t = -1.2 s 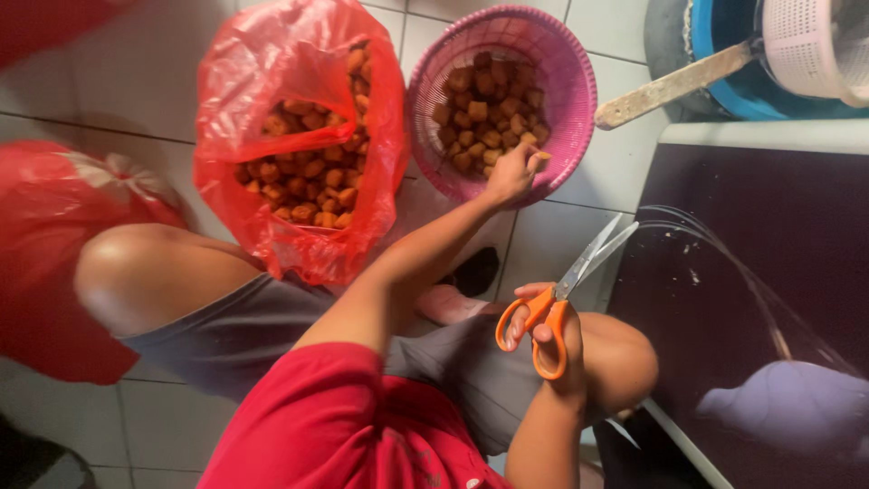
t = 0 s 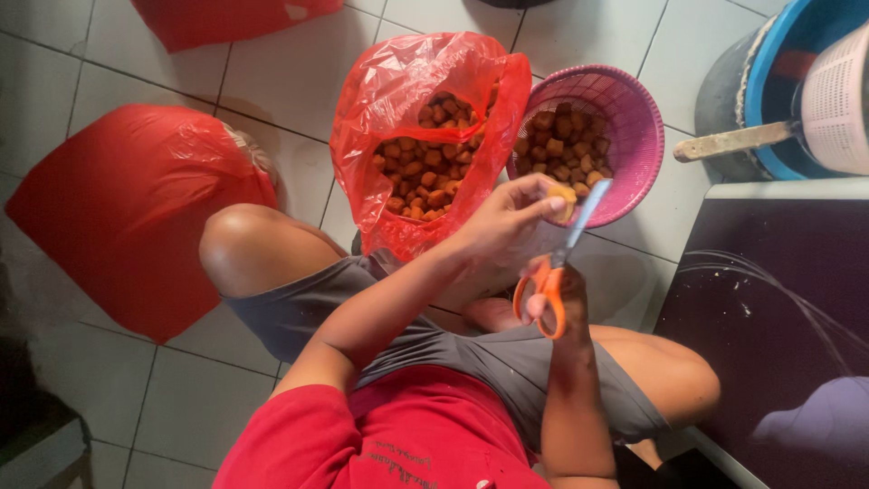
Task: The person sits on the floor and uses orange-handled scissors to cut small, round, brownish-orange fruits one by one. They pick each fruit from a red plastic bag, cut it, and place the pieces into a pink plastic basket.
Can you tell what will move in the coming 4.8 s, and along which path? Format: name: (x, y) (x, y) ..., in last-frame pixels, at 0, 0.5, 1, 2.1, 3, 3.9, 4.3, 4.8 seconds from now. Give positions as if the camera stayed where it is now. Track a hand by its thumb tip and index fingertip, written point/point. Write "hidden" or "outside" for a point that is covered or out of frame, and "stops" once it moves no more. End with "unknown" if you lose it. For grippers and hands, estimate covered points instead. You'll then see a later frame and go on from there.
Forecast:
orange-handled scissors: (558, 261) (614, 276) (555, 271) (530, 275) (569, 270) (521, 297) (541, 275) (603, 283)
small brownish-orange fruit: hidden hidden hidden hidden hidden (526, 208) (548, 221) (592, 157)
left hand: (555, 204)/(563, 203) (558, 162)/(562, 150) (448, 191)/(439, 180) (528, 232)/(536, 206) (444, 194)/(441, 181) (527, 209)/(540, 202) (538, 224)/(544, 222) (588, 169)/(591, 147)
right hand: (538, 297)/(529, 269) (614, 301)/(582, 282) (552, 307)/(527, 275) (514, 311)/(509, 277) (561, 311)/(544, 276) (550, 344)/(488, 304) (528, 319)/(515, 286) (605, 325)/(574, 285)

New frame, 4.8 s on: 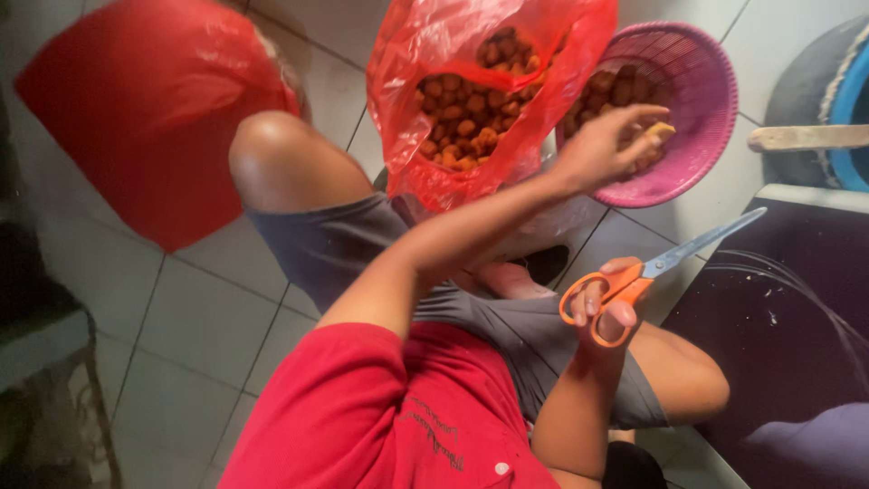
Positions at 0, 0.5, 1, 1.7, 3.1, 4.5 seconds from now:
orange-handled scissors: (644, 273) (620, 254) (608, 258) (557, 258) (624, 275) (605, 262)
left hand: (652, 146)/(660, 121) (456, 161)/(454, 146) (450, 179)/(453, 154) (547, 115)/(551, 140) (661, 173)/(662, 165) (616, 156)/(611, 124)
right hand: (636, 316)/(610, 269) (626, 273)/(589, 257) (597, 297)/(574, 258) (569, 311)/(517, 264) (611, 310)/(589, 271) (595, 288)/(574, 264)

